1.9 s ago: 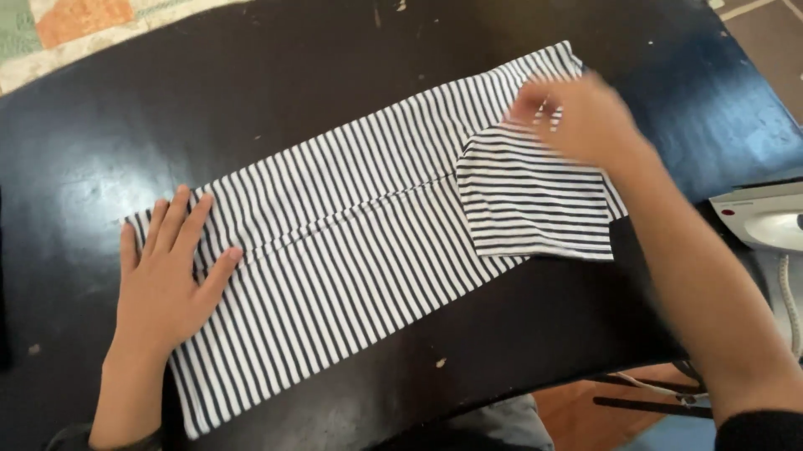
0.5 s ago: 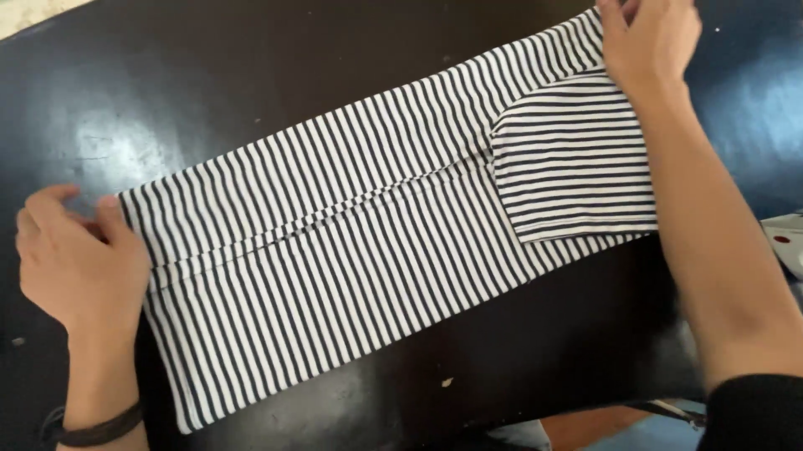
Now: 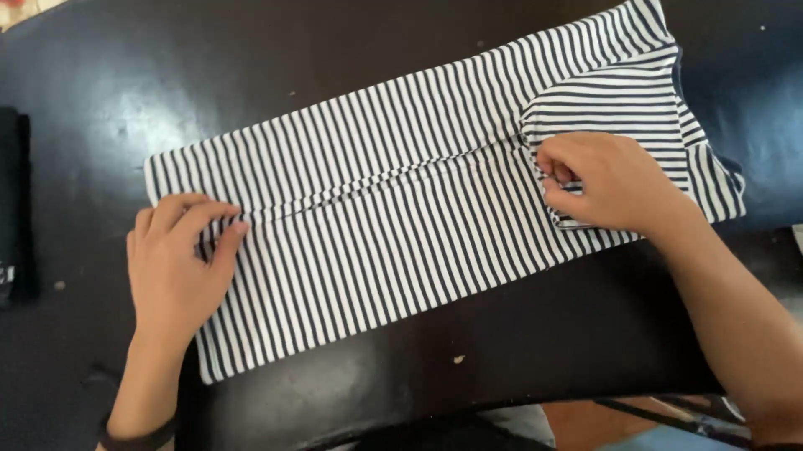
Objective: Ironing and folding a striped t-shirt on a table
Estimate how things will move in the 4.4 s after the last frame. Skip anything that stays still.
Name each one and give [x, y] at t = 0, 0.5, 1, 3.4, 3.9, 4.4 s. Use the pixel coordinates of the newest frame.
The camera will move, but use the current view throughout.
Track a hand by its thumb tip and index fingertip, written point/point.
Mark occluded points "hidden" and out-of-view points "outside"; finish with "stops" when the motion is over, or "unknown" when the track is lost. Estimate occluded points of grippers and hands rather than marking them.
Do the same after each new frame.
right hand: [553, 184]/[561, 183] [649, 107]/[690, 109] [659, 107]/[696, 80] unknown

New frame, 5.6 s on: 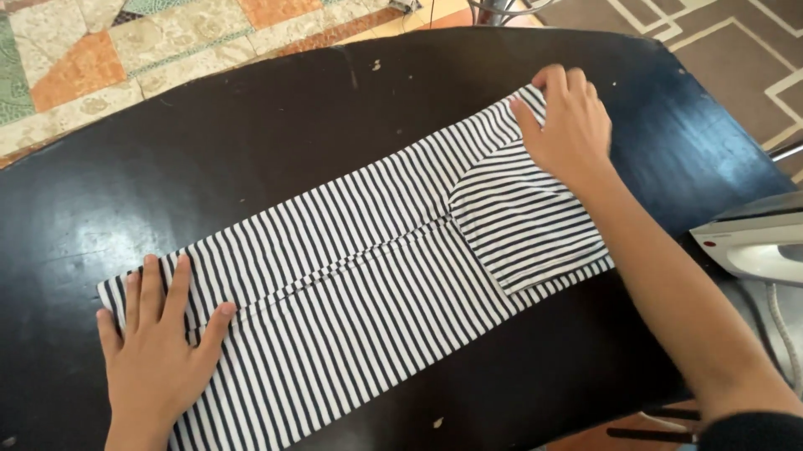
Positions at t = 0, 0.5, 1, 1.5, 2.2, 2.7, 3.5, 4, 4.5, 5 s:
white and lavender clothes iron: [765, 242] [765, 242] [765, 242] [765, 242] [765, 242] [765, 242] [765, 242] [765, 242] [765, 242] outside
left hand: [225, 304]/[182, 259] [229, 320]/[182, 276] [223, 313]/[184, 271] [226, 319]/[191, 273] [224, 323]/[192, 275] [318, 332]/[295, 262] [516, 275]/[494, 211] [542, 134]/[541, 99] [561, 191]/[553, 139] [486, 305]/[487, 227]
right hand: [517, 101]/[537, 88] [574, 211]/[626, 220] [614, 185]/[626, 218] [558, 234]/[576, 213] [552, 225]/[551, 233] [552, 138]/[546, 124] [564, 134]/[575, 121] [599, 254]/[620, 251] outside outside

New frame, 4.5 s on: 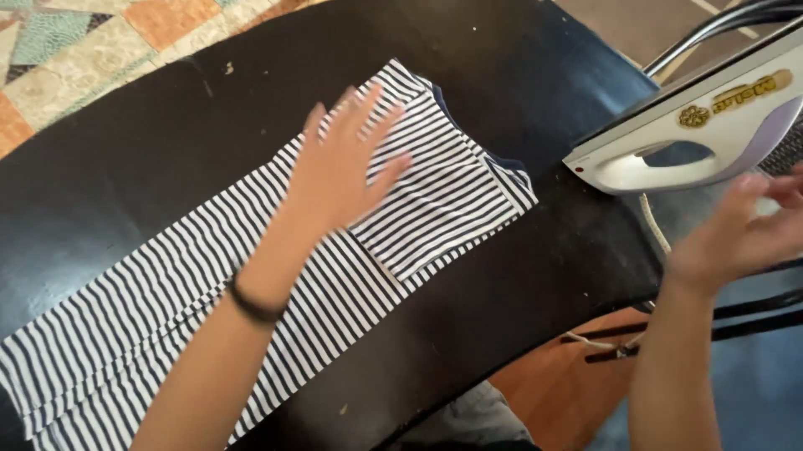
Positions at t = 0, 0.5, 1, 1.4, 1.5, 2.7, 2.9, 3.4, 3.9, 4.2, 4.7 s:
white and lavender clothes iron: [690, 129] [657, 71] [459, 156] [479, 150] [427, 163] [449, 180] [395, 125] [408, 83] [279, 193] [321, 145] [179, 249]
left hand: [411, 155]/[399, 104] [339, 288]/[332, 211] [167, 345]/[109, 295] [139, 361]/[71, 319] [119, 379]/[35, 353] [141, 378]/[50, 363] [127, 382]/[40, 364] [87, 402]/[14, 373] [58, 403]/outside [57, 401]/outside [62, 400]/outside
right hand: [758, 176]/[765, 186] [655, 42]/[683, 94] [411, 132]/[457, 120] [422, 135]/[486, 143] [372, 154]/[417, 128] [385, 160]/[434, 166] [328, 117]/[372, 93] [351, 68]/[408, 68] [215, 223]/[255, 192] [259, 158]/[301, 149] [85, 286]/[145, 247]

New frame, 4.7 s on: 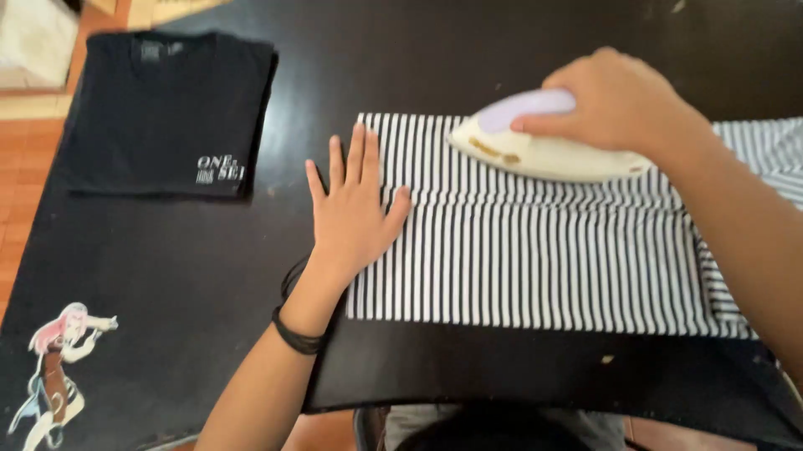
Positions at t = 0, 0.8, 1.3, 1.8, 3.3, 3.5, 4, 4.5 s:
white and lavender clothes iron: [546, 140] [422, 142] [486, 159] [767, 151] [457, 263] [458, 259] [730, 289] outside
left hand: [403, 190]/[370, 133] [367, 188]/[354, 136] [363, 188]/[356, 140] [361, 189]/[356, 141] [360, 190]/[352, 139] [361, 187]/[356, 138] [366, 186]/[352, 137] [408, 186]/[378, 138]
right hand: [513, 123]/[554, 123] [417, 104]/[466, 106] [459, 163]/[512, 151] [740, 141]/[782, 147] [446, 255]/[499, 242] [425, 262]/[471, 245] [667, 256]/[704, 285] outside

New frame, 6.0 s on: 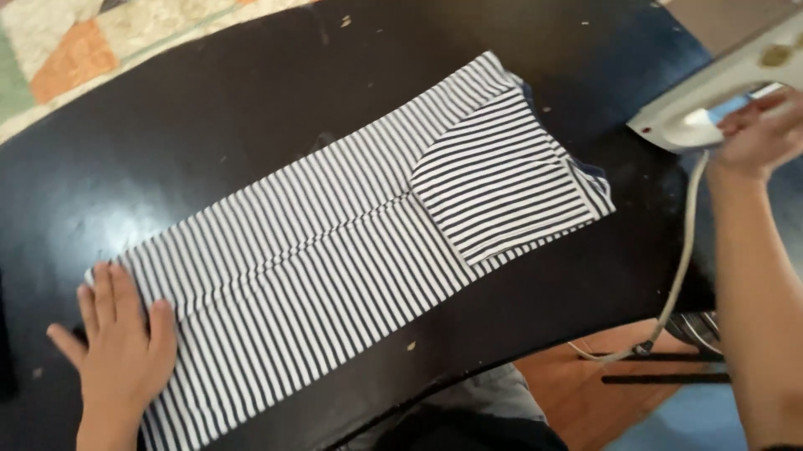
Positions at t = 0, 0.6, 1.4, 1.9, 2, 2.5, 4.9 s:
black and white striped t-shirt: [351, 251] [356, 249] [411, 198] [353, 280] [325, 304] [366, 248] [380, 189]
white and lavender clothes iron: [734, 94] [663, 160] [663, 160] [663, 160] [663, 160] hidden hidden
left hand: [157, 303]/[113, 273] [134, 289]/[98, 258] [208, 291]/[199, 291] [73, 408]/[83, 366] outside [281, 202]/[256, 190] [316, 176]/[287, 140]
right hand: [795, 93]/[752, 114] [527, 182]/[539, 130] [410, 401]/[384, 354] outside outside [420, 317]/[425, 303] unknown

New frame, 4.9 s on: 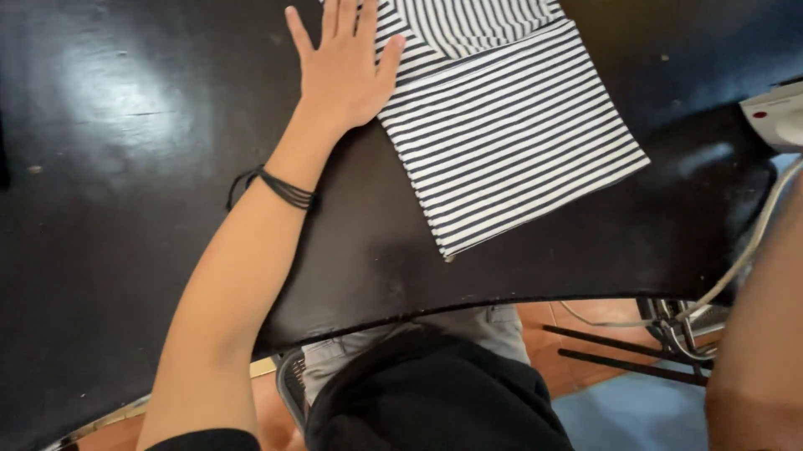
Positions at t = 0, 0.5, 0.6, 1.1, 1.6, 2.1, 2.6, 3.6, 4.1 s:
white and lavender clothes iron: hidden [513, 167] [483, 186] [553, 193] [611, 198] [476, 106] [463, 107] [626, 90] [584, 98]
left hand: [399, 39]/outside [395, 46]/outside [392, 48]/outside [390, 49]/outside [385, 46]/outside [376, 42]/outside [378, 40]/outside [411, 65]/[386, 3] [415, 67]/[384, 7]

